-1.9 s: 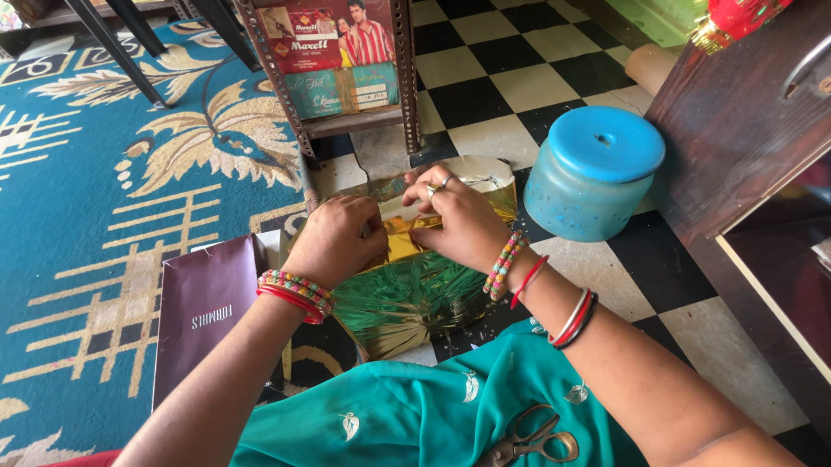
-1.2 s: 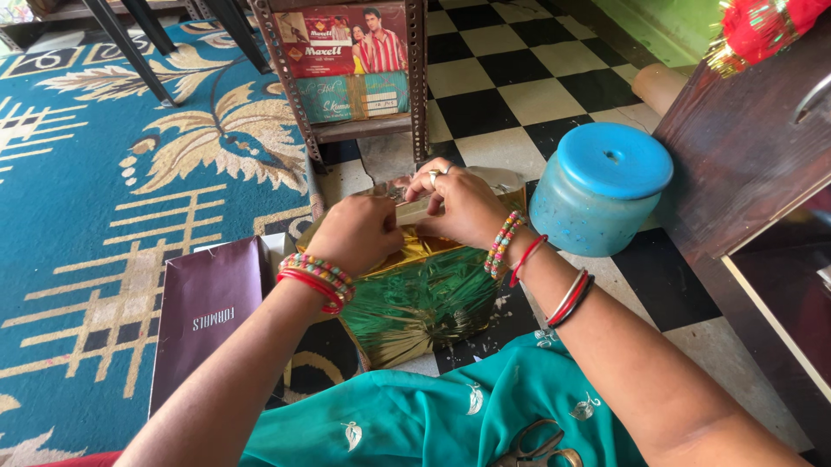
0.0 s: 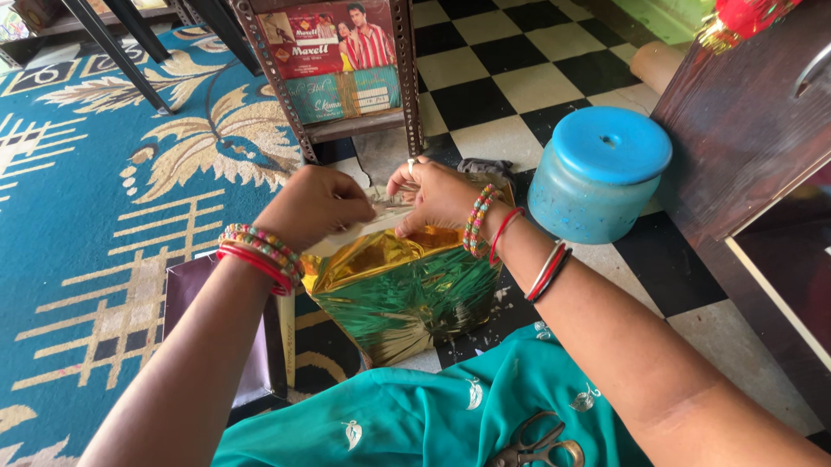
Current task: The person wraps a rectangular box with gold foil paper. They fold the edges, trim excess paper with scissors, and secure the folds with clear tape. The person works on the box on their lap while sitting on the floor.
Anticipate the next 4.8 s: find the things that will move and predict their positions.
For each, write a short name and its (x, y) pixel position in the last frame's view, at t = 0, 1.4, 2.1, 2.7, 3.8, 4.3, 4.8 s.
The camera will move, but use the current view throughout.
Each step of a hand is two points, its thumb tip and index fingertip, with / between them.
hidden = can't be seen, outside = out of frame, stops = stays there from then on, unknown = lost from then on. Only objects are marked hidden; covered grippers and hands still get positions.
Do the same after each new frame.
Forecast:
roll of clear tape: hidden (378, 251) (382, 246) (374, 234) (372, 238) (367, 237) (367, 246)
left hand: (370, 214)/(364, 214) (398, 247)/(383, 238) (404, 243)/(389, 233) (401, 242)/(372, 241) (384, 240)/(370, 235) (380, 238)/(367, 237) (390, 250)/(369, 247)
right hand: (400, 236)/(394, 196) (398, 215)/(386, 176) (423, 266)/(410, 243) (426, 272)/(414, 244) (419, 275)/(406, 232) (422, 263)/(412, 232) (421, 258)/(411, 235)

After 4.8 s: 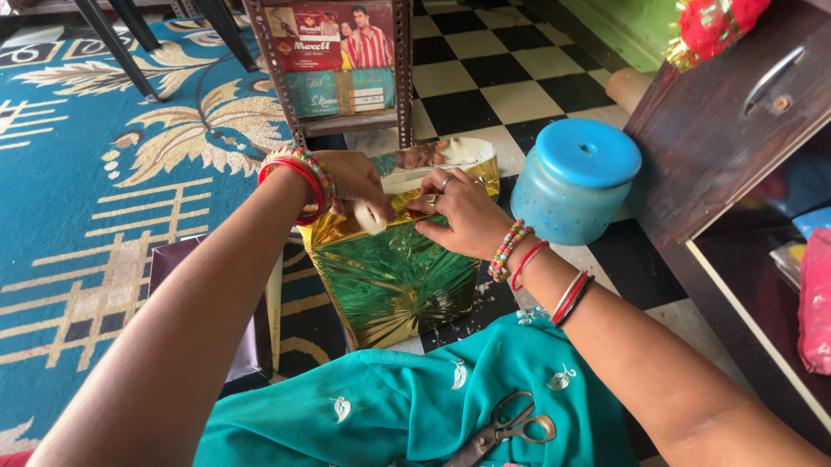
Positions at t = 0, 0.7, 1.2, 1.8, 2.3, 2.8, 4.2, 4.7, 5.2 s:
roll of clear tape: (369, 217) (362, 211) (355, 213) (349, 207) (347, 205) (355, 217) stops
large metal scissors: (487, 436) (487, 436) (487, 436) (487, 436) (487, 436) (483, 455) (447, 283) (432, 287) (426, 297)
left hand: (391, 221)/(370, 219) (386, 210)/(366, 219) (383, 208)/(367, 204) (375, 208)/(363, 201) (377, 208)/(367, 202) (377, 211)/(369, 203) (378, 205)/(368, 212) (375, 200)/(369, 204) (376, 201)/(359, 213)
right hand: (419, 230)/(410, 209) (420, 230)/(409, 209) (420, 227)/(408, 205) (418, 230)/(404, 195) (483, 378)/(474, 375) (524, 431)/(512, 431) (491, 308)/(484, 330) (463, 316)/(452, 335) (456, 328)/(446, 350)

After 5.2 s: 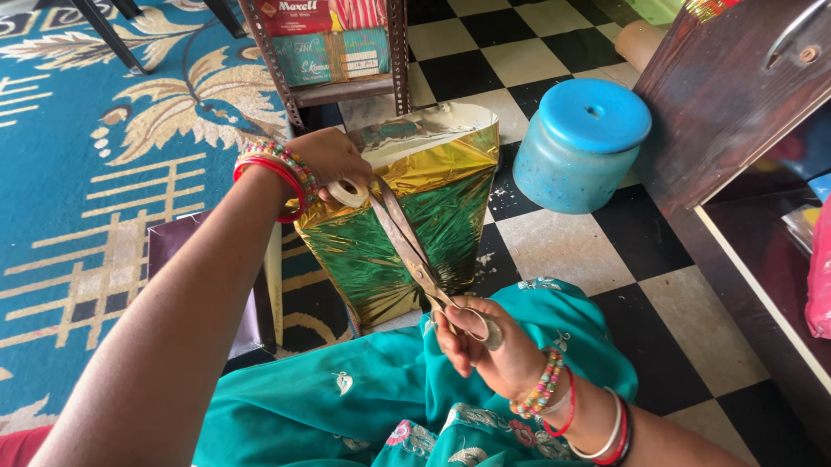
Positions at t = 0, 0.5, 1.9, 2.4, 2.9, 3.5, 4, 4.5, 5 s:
roll of clear tape: (347, 191) (349, 191) (331, 172) (345, 195) (354, 196) (339, 196) (337, 206) (336, 212) (331, 213)
large metal scissors: (423, 275) (417, 280) (400, 252) (493, 152) (369, 174) (355, 116) (361, 131) stops
left hand: (370, 178)/(354, 191) (372, 179)/(353, 193) (346, 157)/(343, 166) (364, 179)/(355, 189) (361, 173)/(365, 173) (362, 179)/(363, 187) (359, 209)/(360, 201) (363, 217)/(363, 211) (369, 204)/(362, 203)
right hand: (453, 305)/(443, 327) (445, 316)/(438, 338) (426, 282)/(417, 299) (497, 230)/(508, 226) (405, 204)/(404, 179) (384, 146)/(382, 135) (394, 164)/(391, 133) (404, 157)/(400, 147) (402, 167)/(396, 148)

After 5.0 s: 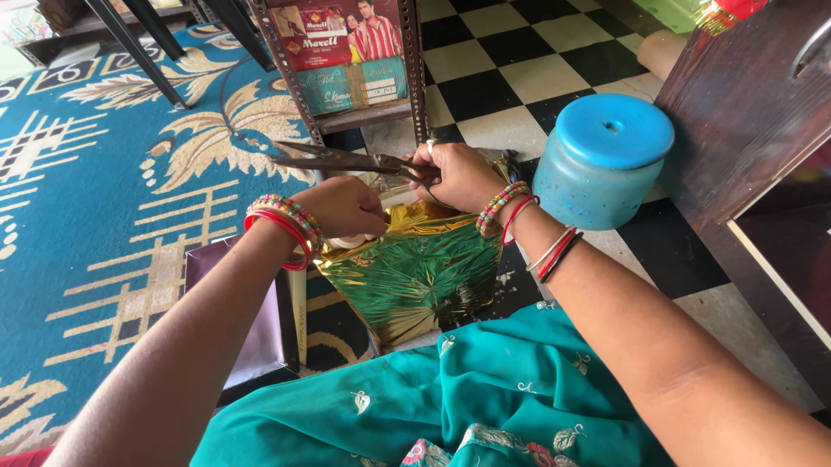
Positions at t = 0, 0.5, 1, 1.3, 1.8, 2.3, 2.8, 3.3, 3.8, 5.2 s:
box wrapped in gold foil: (415, 257) (408, 252) (420, 246) (424, 244) (424, 241) (420, 238) stops
large metal scissors: (370, 163) (444, 236) (436, 334) (433, 325) (427, 323) (420, 319) (409, 319) (401, 313) (410, 313) (411, 305)
left hand: (383, 231)/(377, 229) (376, 226)/(373, 234) (381, 225)/(369, 234) (381, 222)/(370, 232) (381, 218)/(367, 229) (377, 218)/(368, 226) (373, 218)/(367, 224) (370, 214)/(363, 218) (369, 216)/(366, 219) (370, 216)/(364, 227)
right hand: (415, 194)/(408, 176) (490, 312)/(489, 313) (466, 369)/(458, 393) (457, 360)/(451, 382) (450, 361)/(447, 381) (431, 357)/(436, 379) (414, 358)/(418, 381) (403, 353)/(411, 377) (411, 357)/(421, 377) (410, 342)/(422, 362)

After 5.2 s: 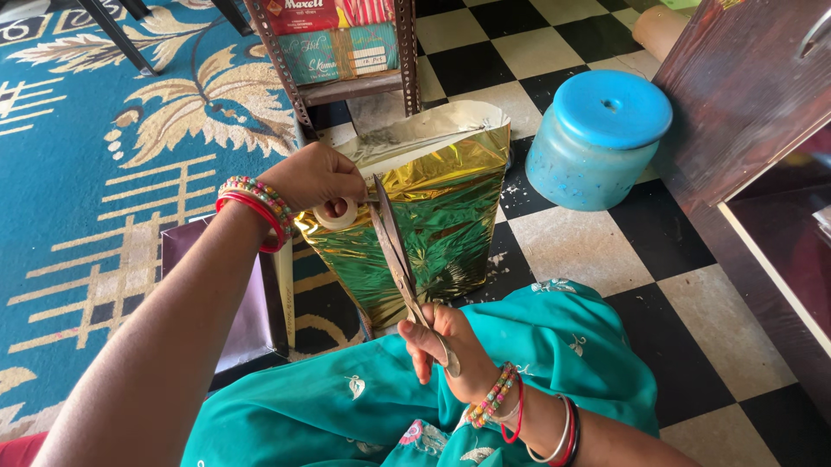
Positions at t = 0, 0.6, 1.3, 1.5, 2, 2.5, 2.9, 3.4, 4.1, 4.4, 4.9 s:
box wrapped in gold foil: (410, 214) (410, 213) (414, 226) (411, 233) (412, 243) (396, 237) (388, 223) (388, 234) (381, 235) (392, 238) (395, 241)
roll of clear tape: (335, 210) (333, 210) (340, 215) (347, 221) (374, 296) (350, 242) hidden hidden hidden hidden hidden
large metal scissors: (405, 285) (405, 274) (445, 390) (447, 398) stops
left hand: (363, 193)/(357, 204) (361, 191)/(356, 199) (362, 192)/(365, 199) (367, 198)/(368, 202) (362, 272)/(374, 266) (348, 219)/(353, 218) (340, 224)/(338, 220) (336, 219)/(338, 216) (339, 215)/(339, 214) stops
right hand: (406, 324)/(418, 344) (397, 317)/(419, 333) (492, 403)/(479, 383) (463, 305)/(449, 287) (407, 202)/(412, 186) (403, 201)/(409, 185) (399, 198)/(404, 181) (402, 181)/(400, 178) (388, 182)/(361, 148) (397, 170)/(380, 155) (400, 189)/(392, 188)

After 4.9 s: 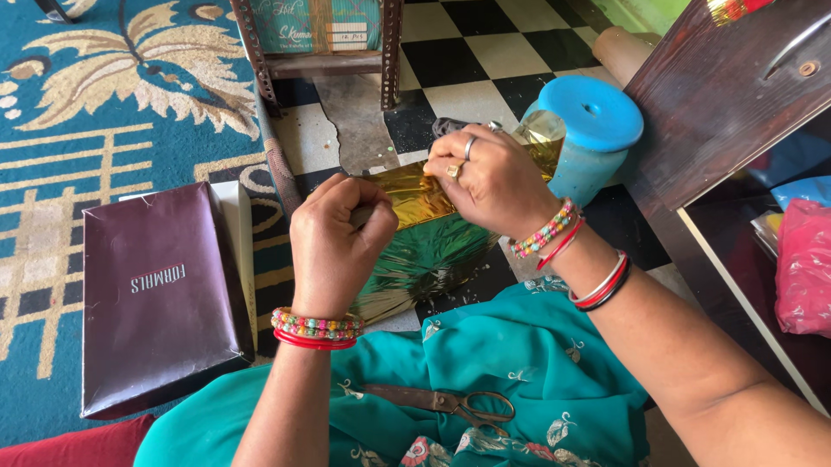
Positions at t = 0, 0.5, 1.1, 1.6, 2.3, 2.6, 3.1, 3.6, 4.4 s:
box wrapped in gold foil: (435, 233) (426, 228) (435, 226) (433, 235) (446, 243) (444, 248) (425, 244) (421, 227) (436, 222)
roll of clear tape: hidden hidden (371, 235) (369, 191) (397, 164) (393, 184) stops
left hand: (381, 202)/(380, 199) (384, 200)/(382, 197) (363, 200)/(371, 204) (379, 148)/(383, 157) (413, 125)/(413, 133) (402, 146)/(406, 155) (406, 149)/(408, 157) stops
right hand: (440, 176)/(433, 174) (448, 188)/(436, 178) (449, 197)/(446, 172) (447, 197)/(445, 177) (446, 201)/(443, 183) (448, 205)/(445, 184) (485, 174)/(479, 153) (521, 140)/(497, 104) (521, 142)/(511, 140)

